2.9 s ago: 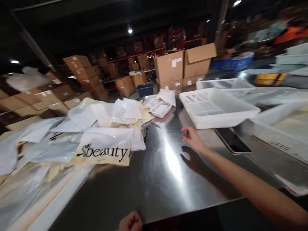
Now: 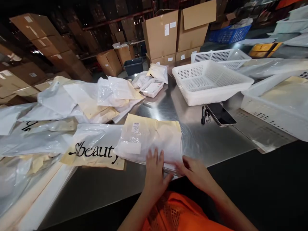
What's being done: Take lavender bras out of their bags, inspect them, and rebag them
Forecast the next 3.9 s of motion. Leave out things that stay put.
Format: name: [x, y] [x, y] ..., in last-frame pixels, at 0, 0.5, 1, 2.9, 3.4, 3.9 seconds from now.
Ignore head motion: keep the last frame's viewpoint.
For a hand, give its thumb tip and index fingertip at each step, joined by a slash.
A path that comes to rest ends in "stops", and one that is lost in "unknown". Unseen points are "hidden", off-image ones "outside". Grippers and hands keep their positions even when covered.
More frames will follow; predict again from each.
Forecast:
white and yellow plastic zip bag: [151, 141] [145, 148] hidden [139, 156] [148, 156] [137, 159]
left hand: [167, 171]/[162, 154] [183, 166]/[186, 182] [121, 178]/[118, 188] [138, 133]/[136, 135] [141, 140]/[143, 138] [149, 171]/[144, 155]
right hand: [176, 159]/[180, 166] [178, 167]/[179, 161] unknown

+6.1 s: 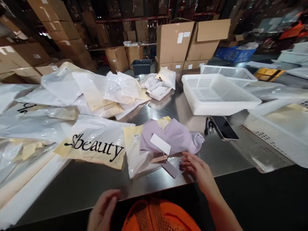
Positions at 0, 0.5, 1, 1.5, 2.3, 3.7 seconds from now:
white and yellow plastic zip bag: [142, 151] [142, 151] [142, 151] [142, 151] [142, 151] [161, 139]
lavender bra with tags: [169, 138] [168, 136] [171, 137] [174, 138] [163, 150] [159, 152]
left hand: [117, 194]/[119, 192] [179, 178]/[182, 179] [165, 167]/[174, 169] [115, 136]/[122, 129] [78, 172]/[80, 161] [144, 195]/[151, 191]
right hand: [187, 156]/[184, 155] [181, 140]/[178, 143] unknown

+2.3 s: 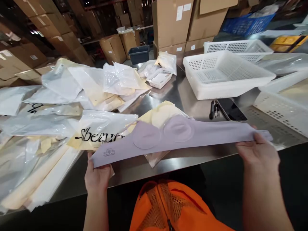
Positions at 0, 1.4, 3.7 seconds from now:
white and yellow plastic zip bag: [161, 119] [164, 125] [155, 128]
left hand: [90, 161]/[90, 151] [151, 177]/[157, 173] [155, 151]/[158, 141]
right hand: [251, 135]/[255, 128] [158, 143]/[159, 134] [159, 133]/[158, 129]

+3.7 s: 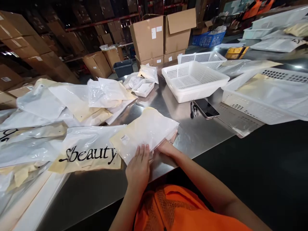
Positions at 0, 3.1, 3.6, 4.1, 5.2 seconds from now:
white and yellow plastic zip bag: [145, 135] [151, 142] [150, 150] [148, 156] [153, 155]
left hand: [146, 157]/[148, 146] [148, 178]/[147, 190] unknown
right hand: [148, 138]/[147, 135] [150, 170]/[155, 184] [191, 128]/[194, 136] [156, 117]/[159, 119] [153, 153]/[150, 134]

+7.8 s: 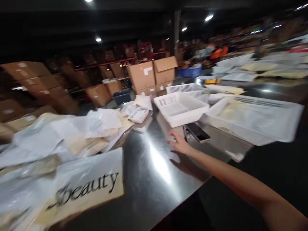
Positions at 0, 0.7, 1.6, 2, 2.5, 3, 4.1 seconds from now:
white and yellow Sbeauty zip bag: [84, 186] [89, 179] [104, 186] [129, 167] [133, 171] [136, 177] [150, 172]
right hand: [169, 140]/[169, 134] [157, 166]/[156, 161] [158, 162]/[156, 160] [165, 174]/[162, 173] [159, 186]/[164, 197] [172, 185]/[171, 180] [175, 169]/[187, 158]

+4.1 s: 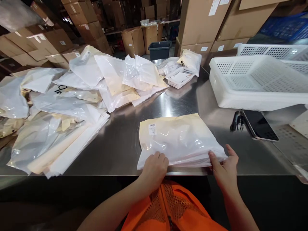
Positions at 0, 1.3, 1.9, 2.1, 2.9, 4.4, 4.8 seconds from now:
white and yellow Sbeauty zip bag: [179, 141] [167, 134] [164, 140] [162, 140] [173, 143] [166, 133] [166, 135]
lavender bra with tags: hidden [173, 157] [174, 157] [172, 158] [157, 143] hidden hidden
left hand: [160, 164]/[163, 167] [168, 148]/[165, 150] [170, 128]/[166, 127] [181, 138]/[173, 137] [180, 126]/[173, 133] [139, 142]/[143, 144] [138, 140]/[142, 142]
right hand: [208, 151]/[225, 146] [171, 136]/[169, 136] [170, 142]/[170, 137] [168, 142]/[169, 137] [162, 129]/[163, 125] [143, 134]/[140, 133] [151, 141]/[146, 142]

